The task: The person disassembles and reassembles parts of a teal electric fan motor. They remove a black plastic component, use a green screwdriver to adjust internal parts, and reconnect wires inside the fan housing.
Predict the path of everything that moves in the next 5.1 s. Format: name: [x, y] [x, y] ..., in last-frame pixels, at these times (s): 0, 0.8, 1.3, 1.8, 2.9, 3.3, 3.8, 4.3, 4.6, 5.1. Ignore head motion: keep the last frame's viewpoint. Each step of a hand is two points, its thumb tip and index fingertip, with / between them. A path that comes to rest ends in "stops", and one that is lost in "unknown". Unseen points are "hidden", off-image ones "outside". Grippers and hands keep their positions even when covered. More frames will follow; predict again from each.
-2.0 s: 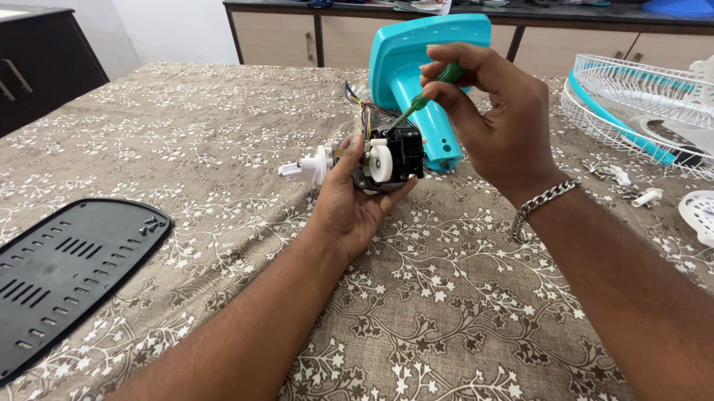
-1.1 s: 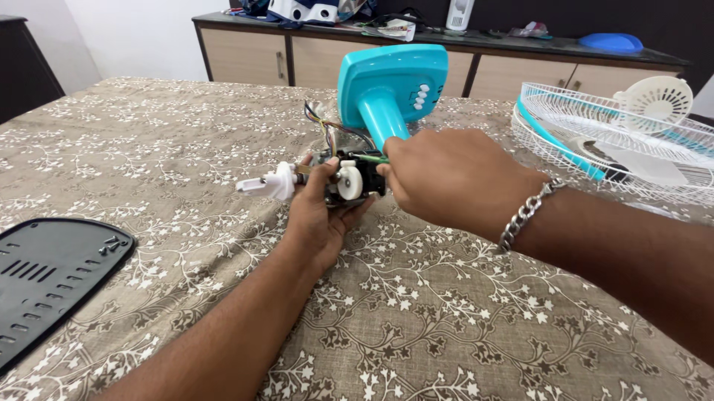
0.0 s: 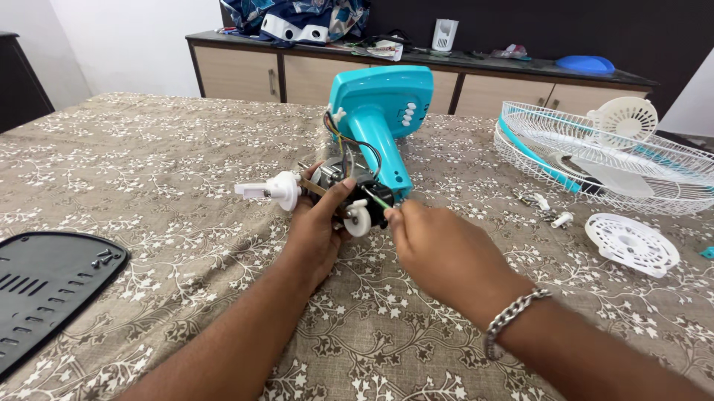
fan motor assembly with wires: [346, 194] [346, 194] [343, 191] [345, 191] [375, 236] [365, 220] [324, 198] [334, 201] [363, 203] [379, 199]
green screwdriver: [383, 204] [382, 202] [392, 206] hidden [510, 231] stops
left hand: [345, 182]/[328, 163] [347, 188]/[325, 163] [345, 183]/[329, 161] [308, 167]/[368, 173] [366, 240]/[374, 176] [355, 216]/[360, 178] [306, 171]/[329, 179] [324, 171]/[340, 182] [339, 171]/[366, 187] [324, 162]/[374, 203]
right hand: [395, 215]/[411, 234] [392, 205]/[399, 232] [394, 200]/[401, 224] [524, 234]/[519, 224] [409, 166]/[364, 197] [429, 182]/[413, 190] [415, 193]/[413, 198] [393, 202]/[389, 205] [375, 230]/[376, 182] [368, 224]/[398, 176]

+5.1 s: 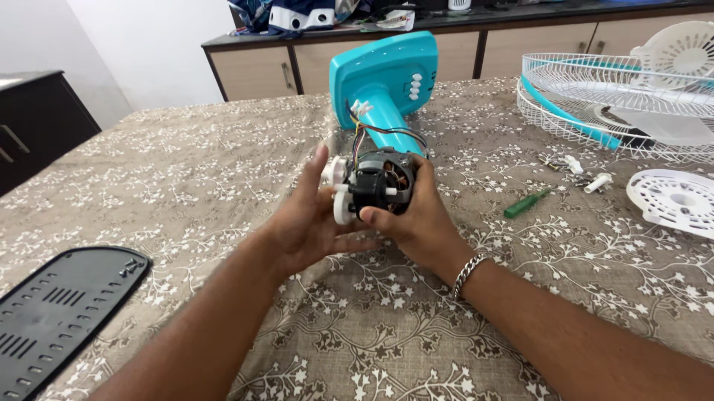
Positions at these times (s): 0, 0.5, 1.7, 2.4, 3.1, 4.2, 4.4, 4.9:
fan motor assembly with wires: [379, 184] [396, 182] [345, 208] [356, 196] [305, 196] [253, 207] stops
teal fan base housing: [382, 89] [382, 89] [382, 89] [382, 89] [394, 99] [438, 51] [434, 57] [538, 121]
translucent white wire sleeve: [394, 180] [394, 180] [394, 180] [394, 180] [380, 191] [352, 192] [357, 200] [347, 168]
left hand: [314, 152]/[377, 189] [300, 158]/[320, 181] [315, 164]/[296, 161] [381, 213]/[319, 162] [322, 238]/[291, 148] [301, 7]/outside [344, 67]/[343, 9] [361, 77]/outside
right hand: [366, 212]/[400, 157] [391, 204]/[410, 158] [362, 206]/[387, 183] [423, 136]/[434, 147] [388, 164]/[396, 180] [384, 183]/[391, 132] [390, 192]/[395, 148] [388, 173]/[398, 138]

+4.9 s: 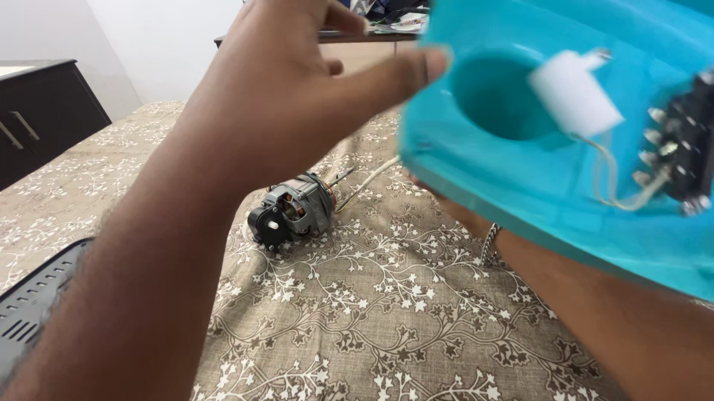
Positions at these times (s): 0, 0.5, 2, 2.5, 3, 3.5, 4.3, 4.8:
teal fan base housing: [569, 128] [540, 129] [443, 178] [448, 178] [451, 173] [481, 170] [478, 169] [463, 203]
translucent white wire sleeve: [377, 173] [361, 183] hidden hidden hidden hidden hidden hidden
left hand: [409, 77]/outside [374, 47]/[377, 30] [378, 187]/[381, 185] [382, 190]/[386, 192] [387, 193]/[388, 185] [373, 184]/[377, 164] [487, 258]/[408, 200] [411, 238]/[396, 226]
right hand: [409, 177]/[420, 142] [404, 178]/[413, 148] [441, 166]/[453, 145] [457, 176]/[467, 158] [452, 183]/[463, 166] [468, 155]/[478, 142] [464, 194]/[473, 180] [460, 193]/[470, 180]

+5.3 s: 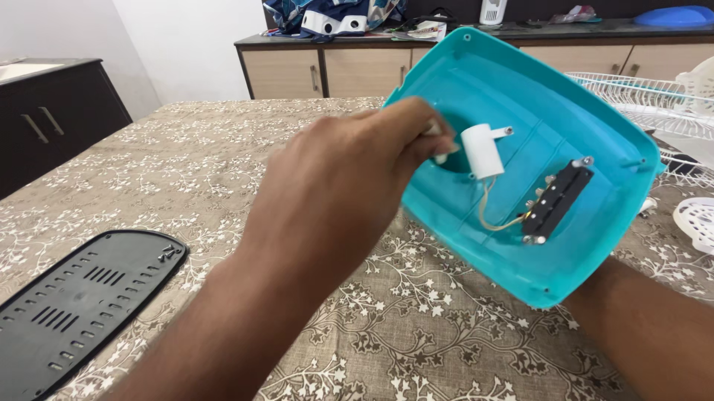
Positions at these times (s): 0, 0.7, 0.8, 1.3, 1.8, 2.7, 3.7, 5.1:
translucent white wire sleeve: [437, 143] [428, 173] [426, 179] [205, 99] [213, 127] [236, 204] stops
left hand: [437, 145]/[431, 148] outside outside outside [275, 140]/[271, 123] [475, 274]/[442, 152] [425, 223]/[425, 217] unknown

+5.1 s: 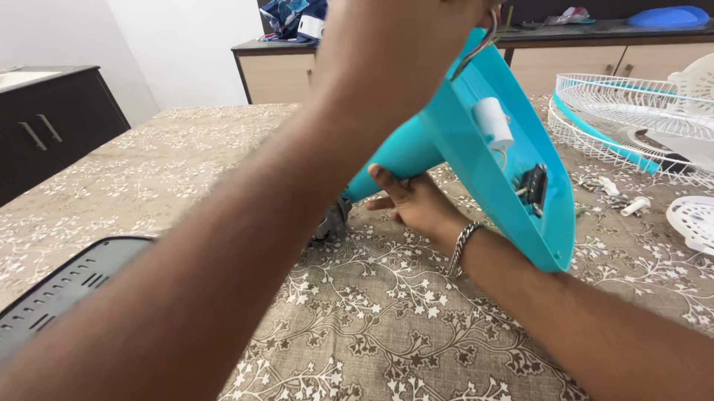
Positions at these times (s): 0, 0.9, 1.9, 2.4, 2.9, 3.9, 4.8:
fan motor assembly with wires: [332, 221] [332, 221] [332, 221] [332, 221] [332, 221] [310, 218] [303, 189]
teal fan base housing: [485, 156] [483, 228] [475, 216] [476, 218] [482, 218] [476, 212] [462, 139]
translucent white wire sleeve: [232, 214] [232, 214] [232, 214] [202, 202] [237, 166] [261, 90] hidden
right hand: [375, 171]/[377, 172] [472, 151]/[482, 170] [491, 140]/[476, 166] [428, 212]/[460, 164] [426, 208]/[454, 185] [408, 224]/[455, 204] [415, 162]/[439, 131]

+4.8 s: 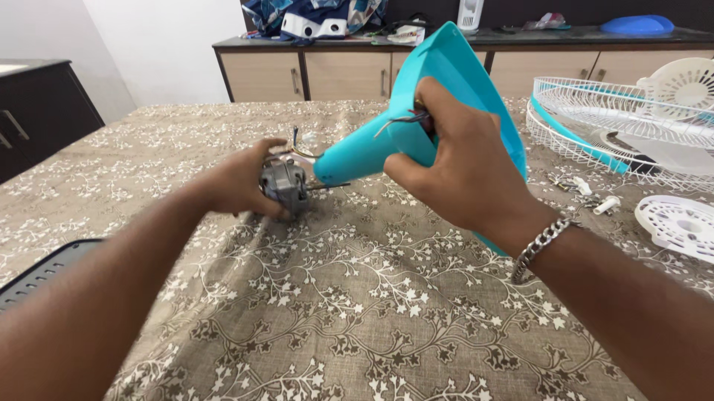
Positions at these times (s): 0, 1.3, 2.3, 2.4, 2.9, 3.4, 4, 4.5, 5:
fan motor assembly with wires: [283, 185] [276, 177] [262, 178] [267, 175] [267, 175] [259, 165] [263, 176] [285, 165] [307, 161]
teal fan base housing: [441, 134] [419, 173] [422, 143] [426, 133] [413, 126] [411, 119] [430, 130] [440, 160] [430, 191]
left hand: [285, 215]/[280, 141] [268, 187]/[275, 135] [262, 215]/[257, 156] [266, 205]/[254, 164] [276, 182]/[259, 150] [278, 190]/[216, 143] [285, 170]/[248, 183] [295, 167]/[261, 146] [288, 170]/[310, 132]
right hand: [394, 157]/[418, 126] [486, 98]/[470, 127] [395, 196]/[424, 169] [407, 184]/[433, 162] [377, 178]/[398, 171] [377, 166]/[403, 167] [390, 187]/[414, 189] [384, 193]/[409, 190] [389, 174]/[422, 167]

